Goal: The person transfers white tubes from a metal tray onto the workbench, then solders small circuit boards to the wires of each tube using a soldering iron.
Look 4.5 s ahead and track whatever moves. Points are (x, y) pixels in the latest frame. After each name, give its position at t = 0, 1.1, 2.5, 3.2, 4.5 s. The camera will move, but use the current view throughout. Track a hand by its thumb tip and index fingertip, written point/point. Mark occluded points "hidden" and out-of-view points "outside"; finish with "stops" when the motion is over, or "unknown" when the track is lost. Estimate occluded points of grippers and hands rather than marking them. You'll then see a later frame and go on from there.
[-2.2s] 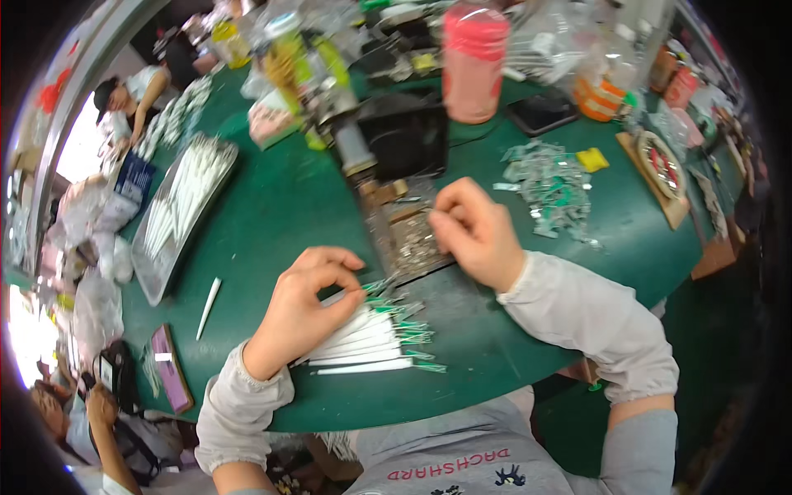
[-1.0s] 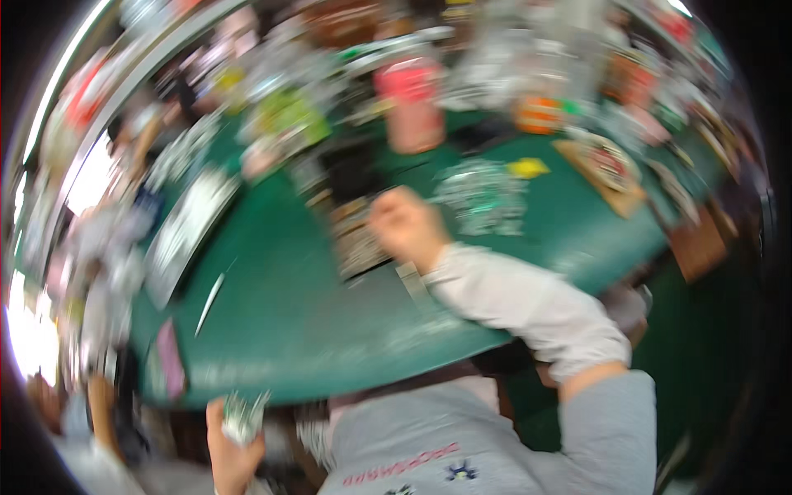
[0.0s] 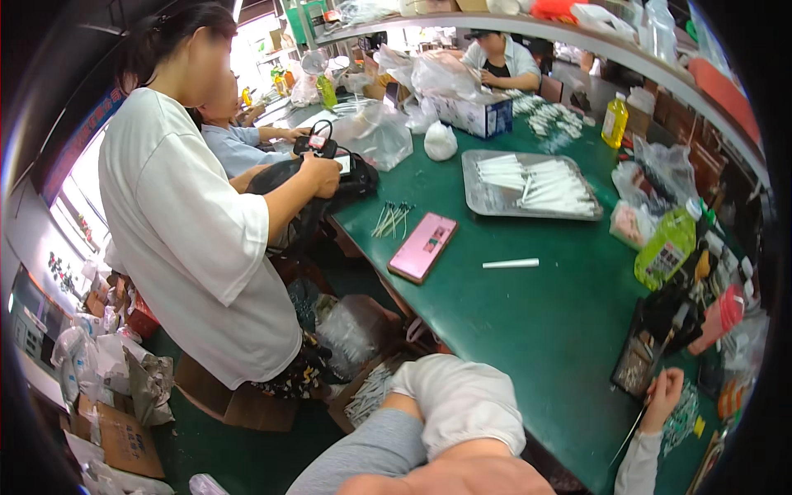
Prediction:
left hand: outside (230, 187)/(254, 182) (199, 154)/(216, 140) (292, 189)/(299, 148) (488, 192)/(495, 158)
right hand: (665, 371)/(664, 374) (680, 384)/(680, 380) (675, 387)/(674, 391) (670, 369)/(667, 372) (670, 399)/(669, 404)

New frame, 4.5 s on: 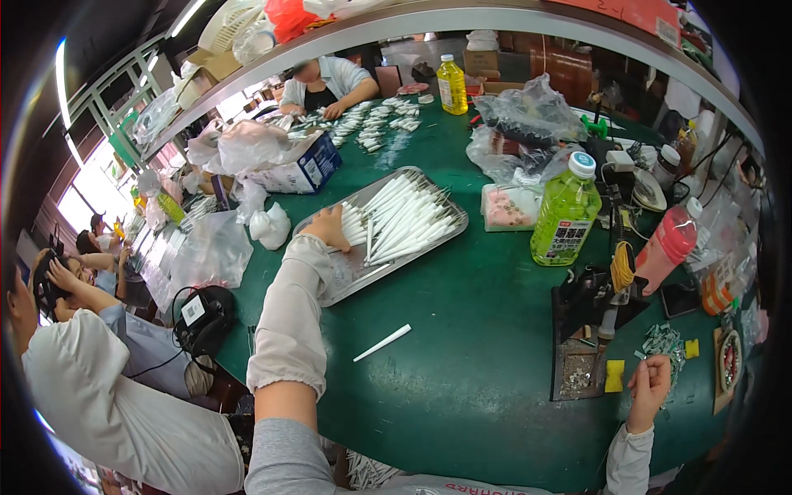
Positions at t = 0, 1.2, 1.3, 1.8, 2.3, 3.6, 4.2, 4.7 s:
small bunch of white tubes: (351, 225) (339, 214) (360, 214) (504, 311) (488, 308) stops
thin solder wire: hidden (606, 433) (604, 436) (600, 440) (594, 445) stops
left hand: (345, 251)/(338, 207) (332, 241)/(322, 222) (351, 239)/(348, 212) (502, 341)/(500, 290) (388, 312)/(381, 295) (395, 253)/(382, 212) (401, 244)/(394, 209) (399, 243)/(397, 203)
right hand: (643, 361)/(645, 366) (616, 378)/(620, 378) (614, 381)/(619, 382) (611, 387)/(616, 388) (599, 396)/(605, 397) stops

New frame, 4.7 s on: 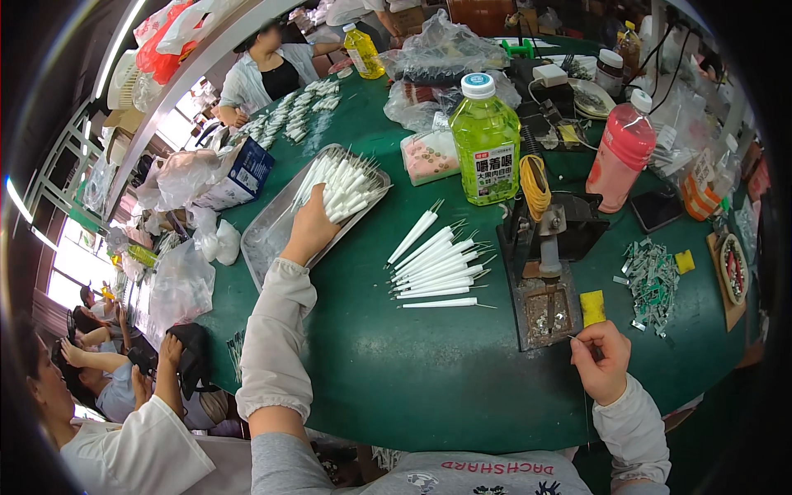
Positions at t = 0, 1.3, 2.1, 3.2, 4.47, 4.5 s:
large bunch of white tubes: (345, 193) (449, 291) (453, 292) (444, 286) stops
thin solder wire: (583, 394) (658, 355) (632, 387) (575, 424) (565, 401) (565, 401)
white tube with wires: hidden hidden hidden (485, 383) (506, 379) (505, 379)
small green circuit board: hidden hidden (626, 339) (538, 402) (538, 381) (537, 383)
left hand: (337, 222)/(324, 184) (450, 349)/(432, 269) (473, 365)/(456, 297) (480, 388)/(492, 375) (525, 385)/(526, 376) (524, 387)/(525, 377)
right hand: (573, 340)/(583, 341) (663, 297)/(666, 297) (630, 349)/(637, 340) (546, 401)/(551, 391) (554, 378)/(549, 374) (554, 378)/(549, 373)

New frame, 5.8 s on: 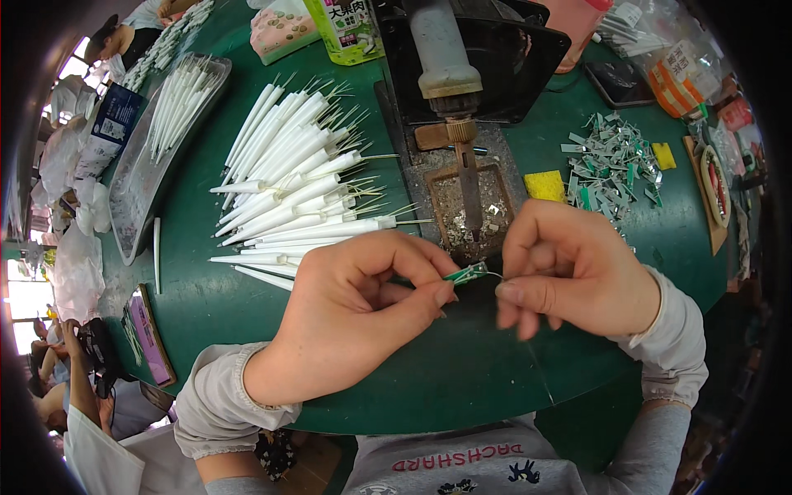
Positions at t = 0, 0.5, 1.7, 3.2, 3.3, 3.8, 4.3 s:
thin solder wire: (525, 349) (533, 327) (631, 293) (555, 367) (552, 364) (522, 369) (521, 363)
white tube with wires: (415, 293) (410, 282) (414, 322) (416, 383) stops
small green circuit board: (467, 273) (464, 253) (469, 309) (476, 379) stops
white tube with wires: hidden hidden hidden (397, 321) (397, 318) (462, 323) (405, 329)
small green circuit board: hidden hidden hidden (495, 320) (492, 321) (479, 339) (474, 314)
left hand: (441, 294)/(438, 287) (441, 273)/(439, 265) (439, 326)/(441, 322) (431, 333)/(434, 320) (436, 332)/(434, 321) (436, 351)/(452, 344) (441, 339)/(439, 331)
right hand: (506, 289)/(511, 272) (514, 267)/(530, 255) (602, 191)/(611, 186) (527, 315)/(523, 302) (519, 314)/(514, 301) (498, 326)/(488, 318) (500, 320)/(492, 309)

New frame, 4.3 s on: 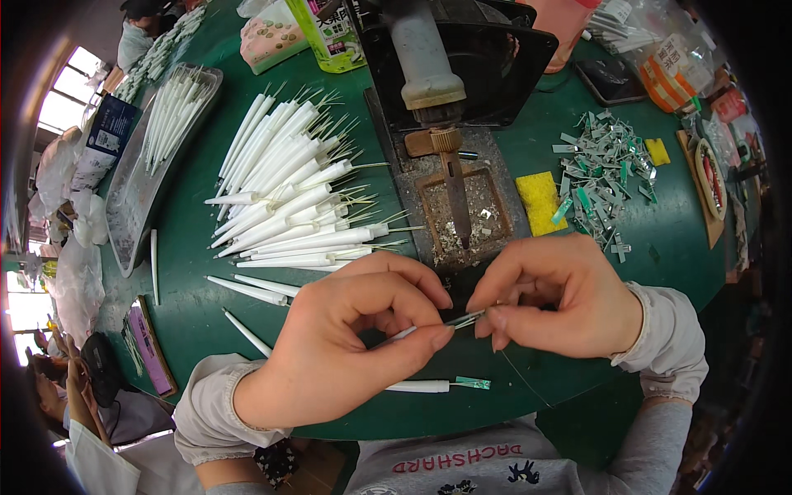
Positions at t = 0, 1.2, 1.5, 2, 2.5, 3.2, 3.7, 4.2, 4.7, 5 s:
thin solder wire: (515, 366) (517, 350) (512, 343) (504, 340) (561, 312) (612, 325) (589, 353) (512, 367) (508, 359) (505, 358)
white tube with wires: (398, 335) (393, 279) (377, 312) (347, 370) (387, 280) (416, 327) (433, 353) stops
small green circuit board: (467, 319) (452, 264) (456, 258) (453, 252) (447, 265) (466, 353) stops
white tube with wires: hidden hidden hidden hidden hidden hidden (393, 278) (434, 324) (402, 330) (401, 334)
small green circuit board: hidden hidden hidden hidden hidden (566, 220) (522, 262) (463, 331) (460, 316) (458, 317)
left hand: (434, 345)/(433, 337) (435, 283)/(429, 279) (439, 275)/(431, 274) (433, 265)/(421, 268) (424, 278)/(413, 277) (426, 383)/(441, 357) (380, 308)/(393, 281) (426, 346)/(432, 332) (433, 340)/(431, 330) (434, 341)/(429, 332)
right hand: (493, 324)/(484, 313) (494, 286)/(511, 274) (497, 274)/(513, 258) (490, 270)/(506, 254) (530, 238)/(543, 241) (584, 239)/(584, 229) (559, 281)/(551, 267) (484, 337)/(484, 326) (497, 323)/(493, 299) (494, 326)/(497, 305)

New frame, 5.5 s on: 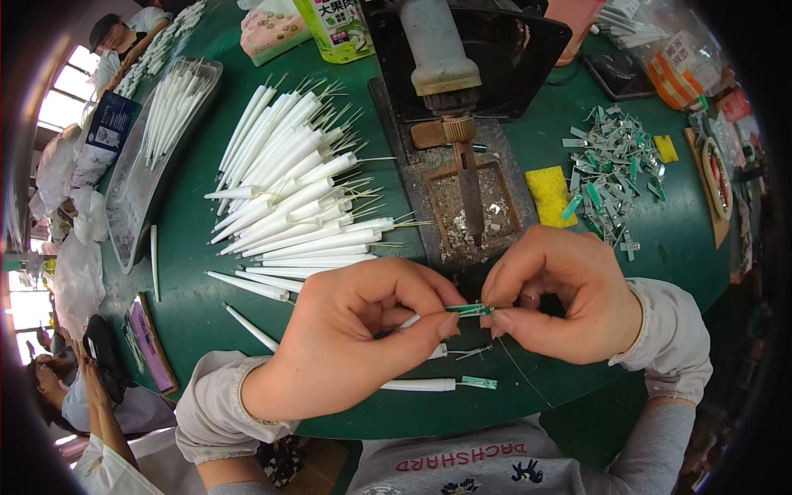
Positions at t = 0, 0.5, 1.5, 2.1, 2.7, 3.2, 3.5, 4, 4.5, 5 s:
thin solder wire: (511, 358) (529, 339) (524, 338) (513, 335) (579, 313) (628, 313) (629, 318) (602, 344) (528, 347) (520, 352)
white tube with wires: (410, 322) (405, 278) (407, 280) (362, 355) (337, 373) (331, 366) (355, 356) (402, 335) hidden hidden
small green circuit board: (467, 309) (461, 262) (463, 256) (462, 248) (456, 263) (468, 307) (473, 329) (455, 300) hidden hidden
white tube with wires: hidden hidden hidden hidden hidden hidden hidden (403, 269) (384, 329) (400, 333)
small green circuit board: hidden hidden hidden hidden hidden (571, 209) (578, 204) (528, 256) (467, 302) (466, 305)
left hand: (445, 325)/(439, 322) (436, 276)/(429, 276) (442, 276)/(431, 271) (438, 262)/(427, 261) (430, 271)/(415, 269) (456, 378)/(459, 376) (440, 366)/(450, 350) (386, 283)/(405, 267) (435, 336)/(429, 317) (438, 340)/(433, 327)
right hand: (502, 317)/(502, 295) (506, 278)/(515, 260) (506, 270)/(513, 253) (501, 266)/(508, 245) (546, 226)/(558, 226) (597, 209)/(594, 195) (595, 209)/(594, 193) (548, 268)/(555, 248) (504, 310)/(498, 292) (499, 317)/(495, 289)

